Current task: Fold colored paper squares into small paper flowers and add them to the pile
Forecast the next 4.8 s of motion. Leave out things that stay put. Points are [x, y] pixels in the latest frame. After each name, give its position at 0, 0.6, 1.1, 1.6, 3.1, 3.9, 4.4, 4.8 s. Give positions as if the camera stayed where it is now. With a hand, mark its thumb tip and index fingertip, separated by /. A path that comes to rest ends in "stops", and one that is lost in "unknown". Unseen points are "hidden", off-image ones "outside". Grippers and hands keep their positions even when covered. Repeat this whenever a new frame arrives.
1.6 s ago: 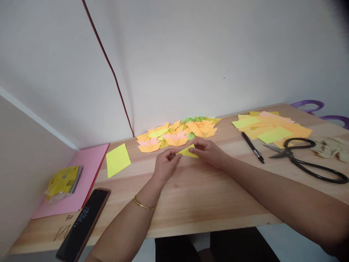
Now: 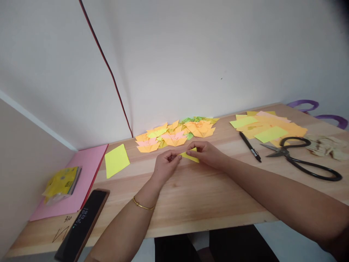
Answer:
folded yellow paper triangle: [190, 156] [190, 154] [190, 155] [190, 155] [188, 156] [192, 159] [191, 167] [190, 167]
left hand: [182, 157]/[182, 155] [179, 153]/[180, 154] [181, 157]/[182, 155] [181, 157]/[182, 156] [177, 155]/[177, 158] [180, 159]/[177, 163] [188, 163]/[186, 166] [188, 162]/[185, 166]
right hand: [187, 152]/[188, 154] [189, 150]/[189, 152] [188, 151]/[189, 153] [188, 151]/[189, 153] [190, 151]/[193, 154] [195, 152]/[199, 155] [192, 161]/[194, 163] [191, 161]/[197, 164]

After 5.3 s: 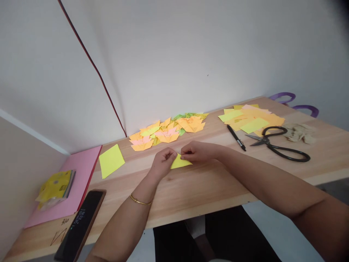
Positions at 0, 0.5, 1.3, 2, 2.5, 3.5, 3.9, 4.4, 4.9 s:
folded yellow paper triangle: [179, 162] [165, 151] [180, 157] [174, 148] [172, 146] [175, 146] [175, 146] [176, 145] [174, 148]
left hand: [178, 154]/[176, 159] [161, 145]/[160, 150] [176, 152]/[177, 155] [166, 147]/[166, 150] [178, 154]/[178, 150] [176, 153]/[176, 150] [168, 148]/[167, 153] [174, 152]/[174, 152] [177, 155]/[177, 152]
right hand: [184, 158]/[192, 160] [190, 148]/[196, 150] [184, 152]/[182, 153] [185, 142]/[185, 142] [181, 149]/[179, 145] [180, 152]/[182, 154] [180, 154]/[182, 156] [179, 154]/[178, 156] [180, 152]/[183, 154]

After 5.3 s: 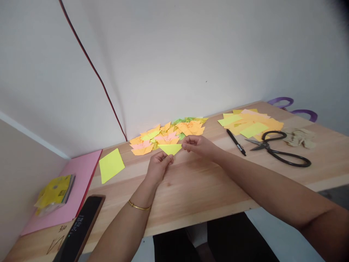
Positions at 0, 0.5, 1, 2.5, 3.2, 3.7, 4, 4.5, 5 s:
folded yellow paper triangle: [171, 149] [175, 154] [168, 149] [175, 153] [172, 156] [171, 158] [178, 163] [183, 160] [185, 162]
left hand: [173, 156]/[171, 160] [179, 161]/[179, 157] [172, 155]/[171, 159] [174, 158]/[173, 157] [165, 150]/[166, 156] [165, 150]/[165, 158] [173, 154]/[173, 158] [182, 166]/[184, 168] [183, 172]/[184, 174]
right hand: [183, 147]/[185, 149] [183, 160]/[180, 160] [186, 146]/[186, 145] [180, 159]/[178, 158] [181, 156]/[185, 161] [182, 160]/[188, 163] [180, 160]/[186, 162] [185, 161]/[189, 159] [187, 160]/[181, 156]

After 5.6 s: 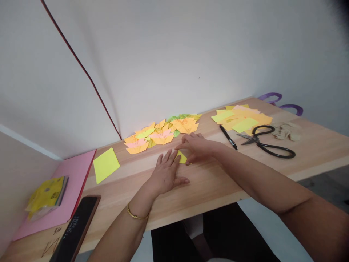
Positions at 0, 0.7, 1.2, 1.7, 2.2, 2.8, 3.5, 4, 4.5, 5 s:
folded yellow paper triangle: [182, 157] [183, 157] [180, 156] [180, 157] [181, 156] [185, 165] [196, 197] [183, 162] [176, 141] [174, 143]
right hand: [186, 163]/[177, 151] [186, 163]/[177, 150] [186, 163]/[176, 150] [187, 164]/[176, 150] [188, 165]/[178, 145] [201, 185]/[191, 168] [216, 216]/[209, 213] [198, 154]/[191, 147] [183, 143]/[182, 144] [185, 137]/[181, 139]

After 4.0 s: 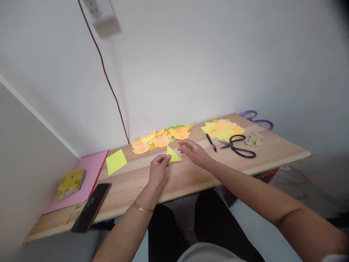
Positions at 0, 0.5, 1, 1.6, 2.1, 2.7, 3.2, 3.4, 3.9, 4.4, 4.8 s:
folded yellow paper triangle: [173, 155] [171, 143] [169, 145] [177, 150] [172, 146] [170, 147] [169, 147] [171, 147] [172, 148] [171, 147] [168, 146]
left hand: [171, 156]/[171, 159] [171, 147]/[171, 150] [170, 149]/[170, 151] [174, 150]/[174, 150] [173, 149]/[172, 149] [173, 150]/[173, 147] [171, 149]/[171, 146] [173, 149]/[173, 147] [165, 145]/[165, 148] [174, 151]/[174, 150] [171, 150]/[171, 151]
right hand: [182, 149]/[179, 146] [175, 144]/[175, 146] [177, 140]/[175, 142] [177, 145]/[174, 139] [175, 147]/[176, 148] [175, 148]/[176, 151] [176, 143]/[177, 148] [174, 150]/[174, 152] [175, 149]/[179, 152] [175, 147]/[176, 151] [178, 139]/[180, 145]

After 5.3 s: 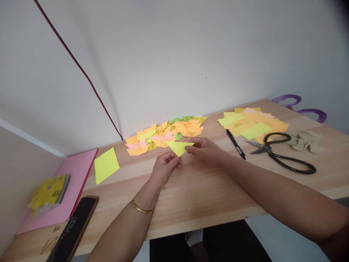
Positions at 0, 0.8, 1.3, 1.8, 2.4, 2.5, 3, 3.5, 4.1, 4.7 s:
folded yellow paper triangle: [179, 148] [181, 152] [180, 153] [175, 148] [179, 151] [179, 151] [179, 150] [180, 150] [181, 151] [188, 158]
left hand: [180, 158]/[180, 161] [184, 161]/[183, 162] [181, 161]/[180, 165] [180, 157]/[180, 160] [184, 160]/[184, 158] [184, 160]/[184, 157] [183, 160]/[183, 153] [170, 156]/[169, 157] [172, 153]/[172, 153] [182, 160]/[182, 163]
right hand: [187, 148]/[189, 152] [187, 161]/[176, 156] [192, 156]/[188, 156] [188, 153]/[188, 152] [186, 156]/[186, 159] [185, 158]/[184, 160] [183, 162]/[176, 160] [186, 160]/[180, 159] [186, 158]/[182, 154] [188, 159]/[189, 161]

